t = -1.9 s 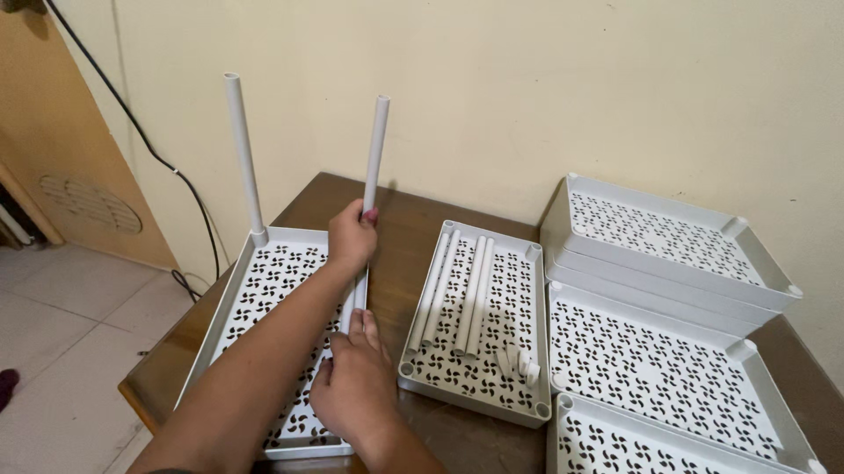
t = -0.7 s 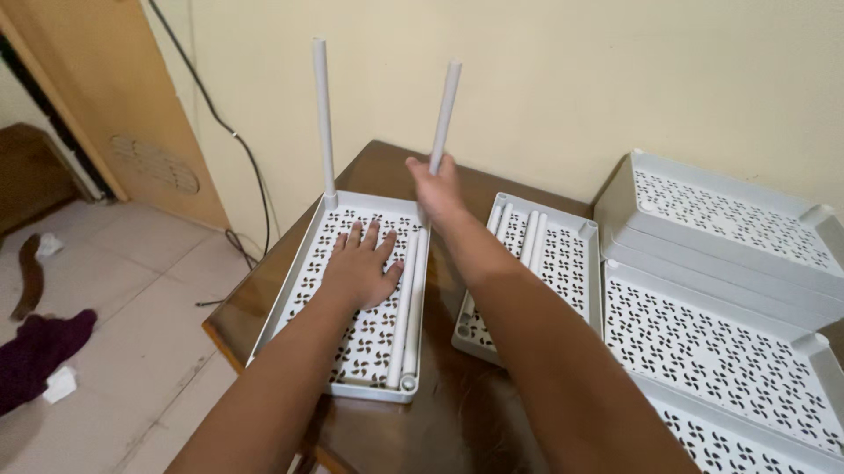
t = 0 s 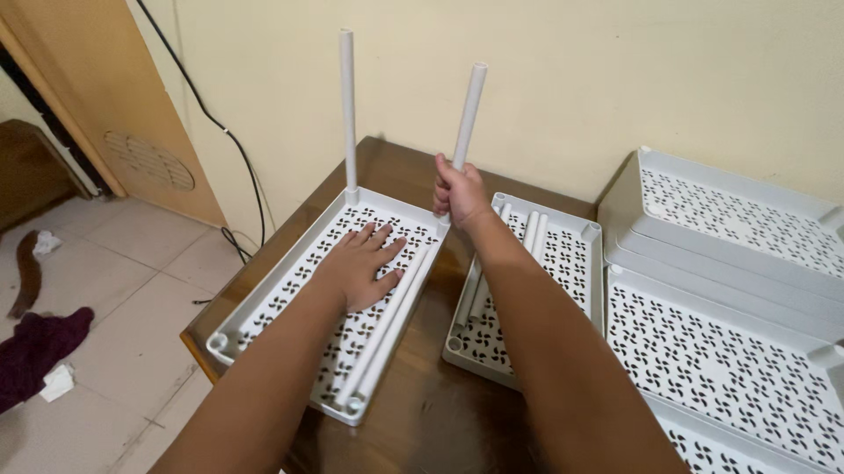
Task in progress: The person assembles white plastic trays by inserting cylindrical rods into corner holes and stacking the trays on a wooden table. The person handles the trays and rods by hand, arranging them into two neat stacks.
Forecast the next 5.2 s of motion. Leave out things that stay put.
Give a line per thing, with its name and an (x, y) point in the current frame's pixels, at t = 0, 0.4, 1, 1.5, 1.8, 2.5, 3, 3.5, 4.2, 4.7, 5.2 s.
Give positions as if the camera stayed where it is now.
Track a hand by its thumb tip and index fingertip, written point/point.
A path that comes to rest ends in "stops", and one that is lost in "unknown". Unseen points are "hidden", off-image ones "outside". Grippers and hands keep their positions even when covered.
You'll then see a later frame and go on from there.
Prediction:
white perforated plastic tray: (340, 296) (335, 274) (337, 264) (335, 254) (338, 247) (347, 232) (349, 233) (350, 227) stops
white plastic rod: (464, 138) (482, 161) (490, 171) (481, 177) (481, 178) (477, 181) (474, 182) (476, 184) (479, 189) (478, 184) (473, 179)
left hand: (398, 274)/(401, 240) (389, 280)/(399, 243) (446, 287)/(416, 253) (431, 290)/(420, 264) (453, 279)/(439, 267) (442, 278)/(431, 269) (440, 280)/(425, 277) (435, 282)/(425, 279) (430, 285)/(418, 281) (433, 281)/(432, 267) (440, 282)/(421, 278)
right hand: (441, 152)/(452, 182) (453, 180)/(466, 211) (461, 189)/(462, 218) (450, 197)/(449, 230) (452, 197)/(453, 231) (442, 212)/(443, 234) (443, 210)/(451, 247) (437, 224)/(457, 251) (447, 211)/(459, 246) (442, 219)/(444, 241) (445, 211)/(455, 243)

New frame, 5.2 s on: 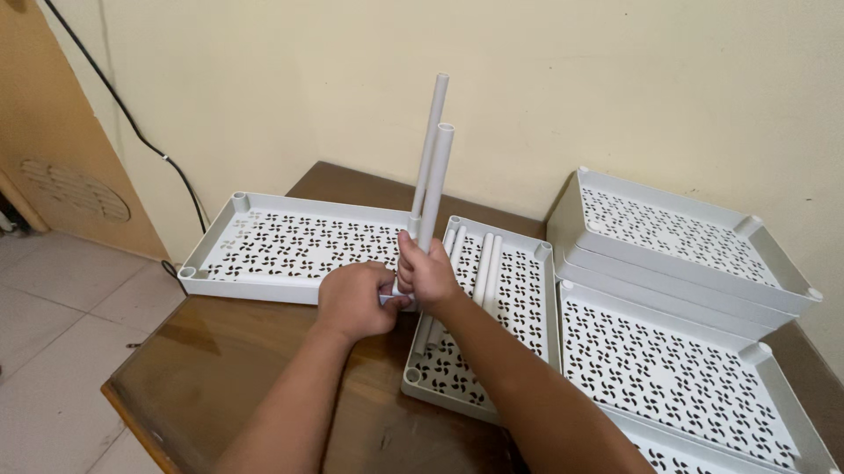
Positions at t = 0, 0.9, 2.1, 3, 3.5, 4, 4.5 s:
white plastic rod: (431, 201) (436, 205) (333, 227) (346, 271) (319, 269) stops
left hand: (403, 304)/(384, 302) (395, 303)/(388, 294) (348, 255)/(295, 215) (334, 266)/(308, 270) (394, 279)/(382, 267) (398, 282)/(385, 275) (410, 286)/(403, 281)
right hand: (405, 233)/(416, 265) (401, 238)/(403, 261) (389, 268)/(379, 247) (434, 232)/(422, 228) (433, 236)/(425, 233) (410, 251)/(414, 236) (488, 193)/(467, 196)

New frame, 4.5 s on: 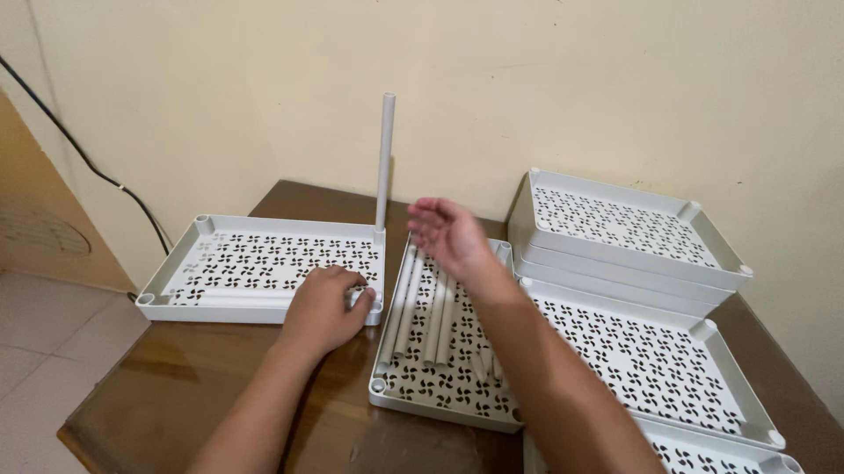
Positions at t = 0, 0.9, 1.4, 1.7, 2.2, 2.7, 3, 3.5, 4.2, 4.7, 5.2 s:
white perforated plastic tray: (270, 267) (274, 270) (272, 273) (241, 280) (228, 265) (252, 251) (262, 247) (264, 244) (278, 243) stops
white plastic rod: (384, 162) (387, 167) (389, 166) (365, 175) (345, 182) (359, 185) (362, 186) (356, 187) (362, 189) stops
left hand: (368, 295)/(363, 291) (394, 290)/(376, 285) (381, 300)/(372, 301) (364, 300)/(346, 283) (344, 286)/(331, 276) (359, 283)/(338, 283) (357, 290)/(343, 285) (362, 281)/(336, 280) (370, 283)/(339, 297) (366, 287)/(344, 290) (367, 283)/(345, 287)
right hand: (440, 201)/(420, 205) (371, 212)/(385, 199) (369, 196)/(372, 218) (345, 209)/(348, 226) (322, 214)/(329, 233) (338, 207)/(355, 238) (340, 214)/(364, 240) (333, 211)/(345, 235) (340, 213)/(359, 237) (338, 225)/(361, 250) (337, 234)/(360, 251)

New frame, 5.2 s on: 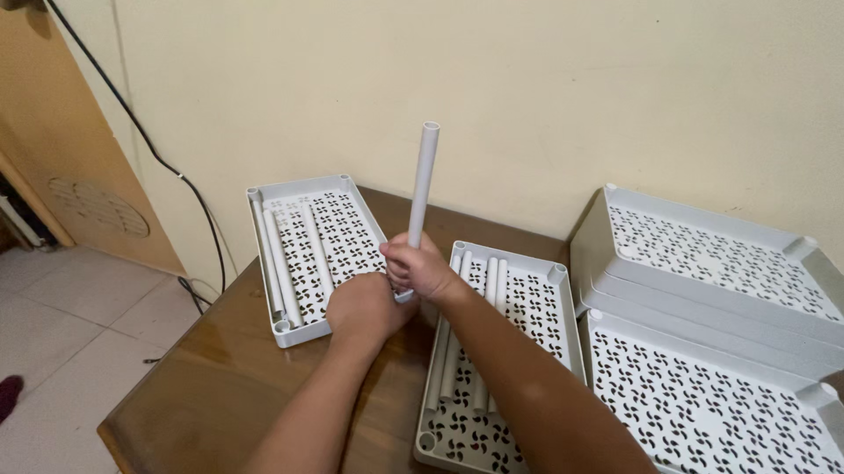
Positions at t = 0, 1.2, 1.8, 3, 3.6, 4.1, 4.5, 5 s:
white plastic rod: (419, 204) (424, 207) (427, 203) (404, 190) (406, 190) (384, 185) (394, 191) (395, 195)
left hand: (414, 303)/(390, 304) (414, 303)/(386, 302) (416, 302)/(383, 294) (405, 306)/(388, 299) (410, 309)/(381, 305) (414, 306)/(388, 313) (410, 308)/(389, 306) (401, 316)/(384, 309)
right hand: (385, 246)/(409, 267) (392, 222)/(406, 254) (385, 232)/(408, 261) (385, 227)/(391, 252) (386, 230)/(404, 258) (394, 241)/(418, 262) (389, 233)/(404, 260) (381, 236)/(388, 262)

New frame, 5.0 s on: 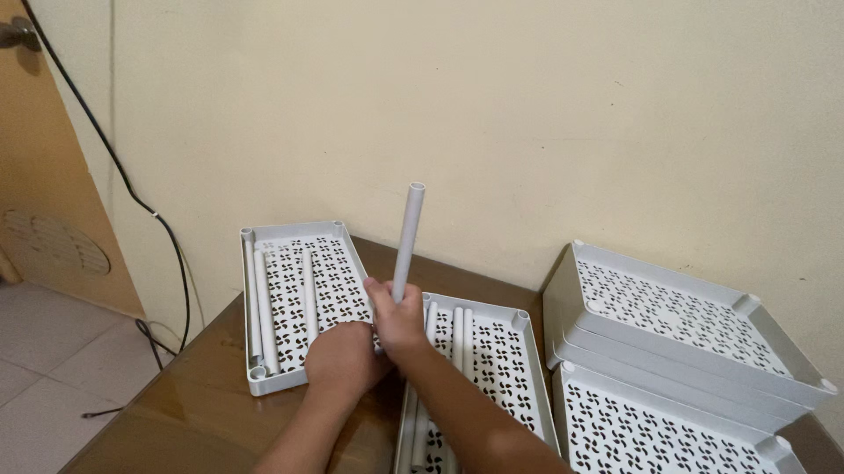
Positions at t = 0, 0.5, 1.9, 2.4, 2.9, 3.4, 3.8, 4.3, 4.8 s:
white perforated plastic tray: (306, 300) (309, 298) (310, 297) (314, 296) (331, 316) (488, 421) stops
white plastic rod: (404, 257) (417, 250) (322, 292) (335, 313) (335, 313) (335, 313) (335, 313) hidden hidden
left hand: (389, 362)/(371, 354) (399, 354)/(366, 356) (341, 361)/(325, 328) (343, 357)/(279, 296) (333, 343)/(277, 309) (439, 410)/(422, 361) outside outside outside
right hand: (370, 281)/(376, 307) (388, 271)/(390, 279) (341, 319)/(337, 314) (349, 347)/(371, 335) (372, 364)/(385, 375) outside/(467, 446) outside outside outside

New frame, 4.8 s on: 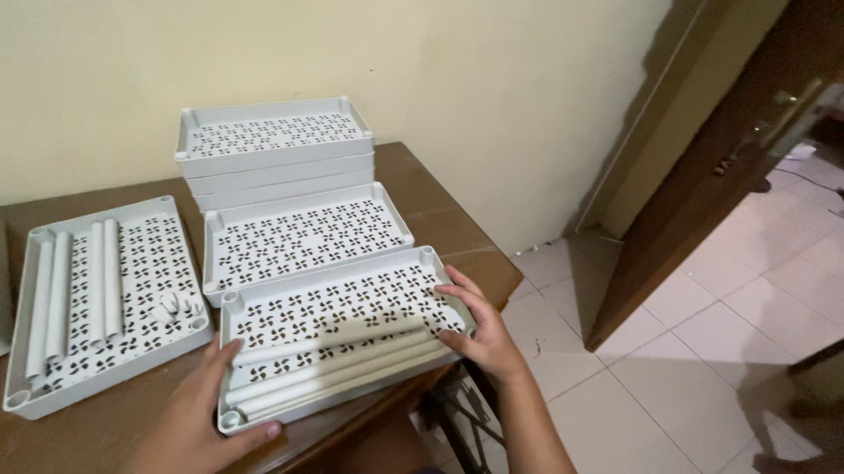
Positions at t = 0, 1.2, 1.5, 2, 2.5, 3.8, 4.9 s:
white perforated plastic tray with four rods: (340, 340) (338, 334) (310, 335) (79, 363) outside outside outside
left hand: (284, 422)/(241, 337) (267, 419)/(223, 351) (224, 422)/(164, 331) outside outside outside outside
right hand: (438, 337)/(434, 288) (456, 313)/(464, 286) (453, 321)/(452, 294) (276, 386)/(273, 340) outside outside outside

